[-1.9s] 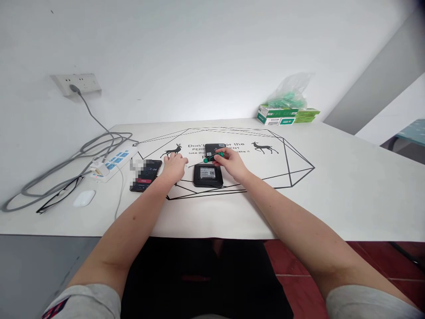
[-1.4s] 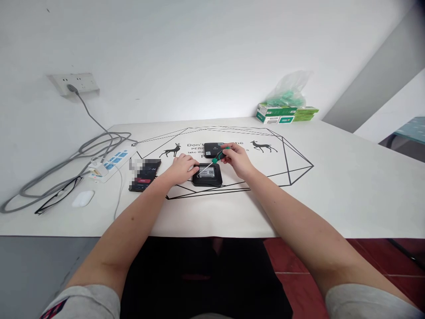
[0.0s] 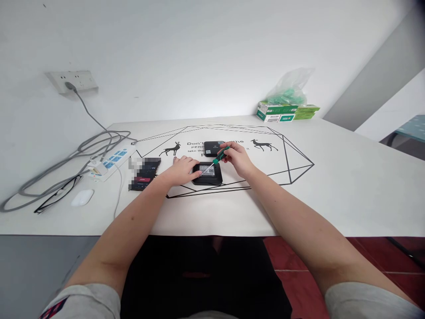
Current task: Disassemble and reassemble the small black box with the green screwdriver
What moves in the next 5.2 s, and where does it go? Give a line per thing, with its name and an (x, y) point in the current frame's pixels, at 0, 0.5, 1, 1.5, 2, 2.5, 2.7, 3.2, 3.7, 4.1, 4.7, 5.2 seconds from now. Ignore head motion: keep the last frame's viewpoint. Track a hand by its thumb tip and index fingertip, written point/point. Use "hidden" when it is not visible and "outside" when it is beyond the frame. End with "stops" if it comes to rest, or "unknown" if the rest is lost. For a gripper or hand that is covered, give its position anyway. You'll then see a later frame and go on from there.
green and black screwdriver: (216, 161) (207, 158) (212, 153) (233, 151) (233, 152) (233, 153) (235, 152) (238, 150) (234, 149) (226, 150) (216, 148) (215, 150)
left hand: (200, 171)/(200, 166) (178, 162)/(185, 158) (181, 162)/(188, 159) (190, 163)/(193, 161) (205, 183)/(201, 163) (203, 187)/(201, 162) (203, 187)/(202, 161) (203, 188)/(201, 157) (205, 190)/(204, 164) (205, 191)/(205, 163) (208, 185)/(205, 163) (205, 171)/(203, 165)
right hand: (224, 153)/(222, 148) (213, 155)/(217, 151) (220, 147)/(224, 144) (242, 140)/(243, 140) (241, 141)/(242, 140) (241, 143)/(242, 141) (243, 141)/(245, 139) (244, 139)/(249, 138) (240, 138)/(248, 137) (225, 142)/(233, 136) (218, 142)/(218, 137) (210, 140)/(206, 139)

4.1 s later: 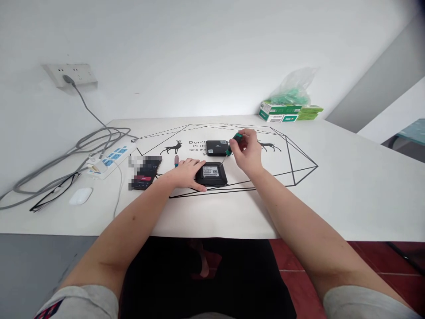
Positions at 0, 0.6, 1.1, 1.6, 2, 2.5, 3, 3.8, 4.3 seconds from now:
green and black screwdriver: (230, 150) (220, 148) (218, 149) (222, 147) stops
left hand: (207, 191)/(207, 163) (210, 185)/(207, 163) (207, 171)/(205, 164) (206, 167)/(203, 166) stops
right hand: (229, 141)/(237, 135) (222, 141)/(222, 136) (213, 138)/(209, 138) (217, 141)/(219, 134) (222, 139)/(223, 134) (221, 140)/(218, 134) (223, 137)/(220, 133) (220, 141)/(219, 134) (220, 138)/(224, 135)

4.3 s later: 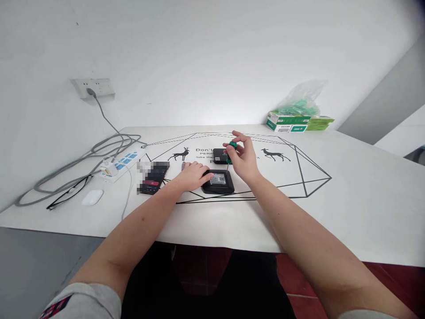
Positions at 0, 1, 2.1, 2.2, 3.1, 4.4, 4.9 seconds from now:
green and black screwdriver: (230, 155) (231, 153) (221, 159) (221, 160) (221, 160) (222, 160) (218, 160)
small black box with label: (218, 182) (218, 181) (227, 189) stops
left hand: (213, 174)/(209, 175) (211, 198)/(207, 173) (218, 206)/(217, 177) stops
right hand: (228, 146)/(232, 143) (226, 150)/(229, 139) (222, 151)/(222, 145) (218, 153)/(223, 147) (219, 152)/(223, 146) (216, 153)/(223, 147) (219, 151)/(217, 145)

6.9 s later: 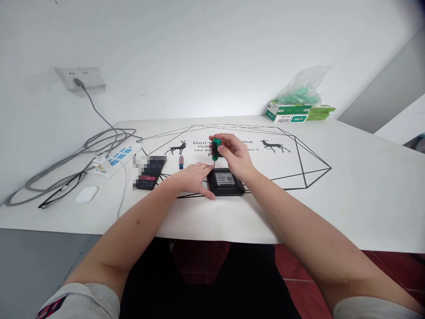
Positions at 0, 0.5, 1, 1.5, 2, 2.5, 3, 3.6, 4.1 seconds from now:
green and black screwdriver: (216, 154) (217, 154) (216, 154) (216, 154) (215, 154) (224, 154) (214, 163) stops
left hand: (217, 199)/(216, 169) (217, 198)/(216, 169) (217, 199)/(216, 170) (217, 198)/(216, 170) (217, 200)/(215, 171) (217, 199)/(217, 169) (212, 192)/(211, 167) stops
right hand: (216, 146)/(215, 139) (217, 146)/(217, 138) (216, 145)/(215, 138) (216, 147)/(216, 137) (212, 150)/(214, 138) (218, 148)/(224, 136) (213, 155)/(212, 146) (219, 148)/(214, 146) (212, 153)/(214, 147)

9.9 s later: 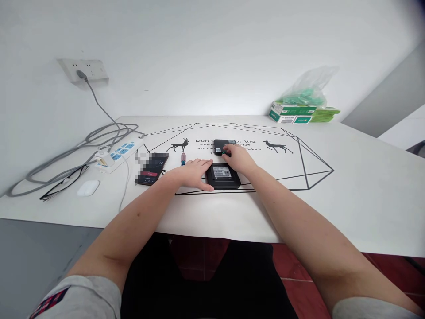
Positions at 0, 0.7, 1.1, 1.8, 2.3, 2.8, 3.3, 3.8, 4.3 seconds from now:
small black box with label: (223, 175) (222, 175) (224, 176) (204, 142) (203, 149) stops
small black box: (225, 146) (225, 146) (225, 146) (225, 146) (225, 146) (225, 146) (225, 146) (226, 147) (237, 145)
left hand: (213, 191)/(214, 162) (218, 191)/(219, 163) (222, 192)/(222, 163) (206, 145)/(197, 135) (206, 153)/(195, 138) (202, 155)/(197, 151) (202, 159)/(191, 150) (203, 156)/(197, 149) (200, 154)/(199, 151)
right hand: (224, 155)/(223, 151) (227, 155)/(228, 151) (223, 154)/(222, 147) (222, 144)/(220, 148) (205, 160)/(207, 149) (212, 157)/(210, 152) (213, 156)/(210, 155) (215, 151)/(216, 148) (229, 148)/(237, 144)

